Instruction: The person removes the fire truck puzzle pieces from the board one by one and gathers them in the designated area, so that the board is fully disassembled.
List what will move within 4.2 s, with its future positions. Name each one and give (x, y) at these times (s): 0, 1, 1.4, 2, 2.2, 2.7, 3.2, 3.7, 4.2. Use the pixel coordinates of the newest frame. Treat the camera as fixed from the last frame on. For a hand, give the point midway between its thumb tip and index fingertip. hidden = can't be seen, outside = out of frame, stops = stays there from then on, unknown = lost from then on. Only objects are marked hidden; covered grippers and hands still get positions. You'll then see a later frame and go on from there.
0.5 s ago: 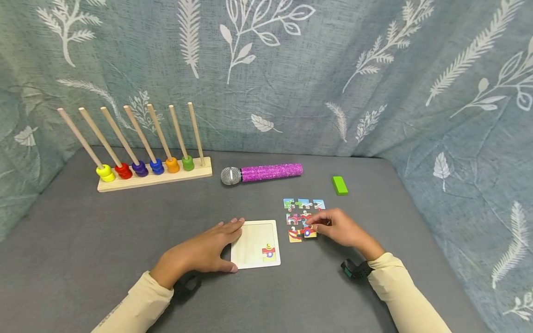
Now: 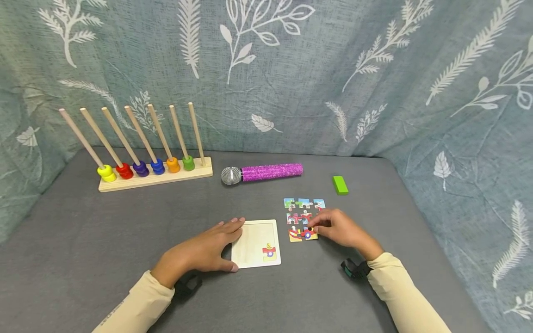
left hand: (232, 245) (246, 244) (248, 248) unknown
right hand: (300, 227) (284, 229) (272, 234) (263, 240) (262, 240) (260, 241) (258, 242) (256, 246) (260, 243)

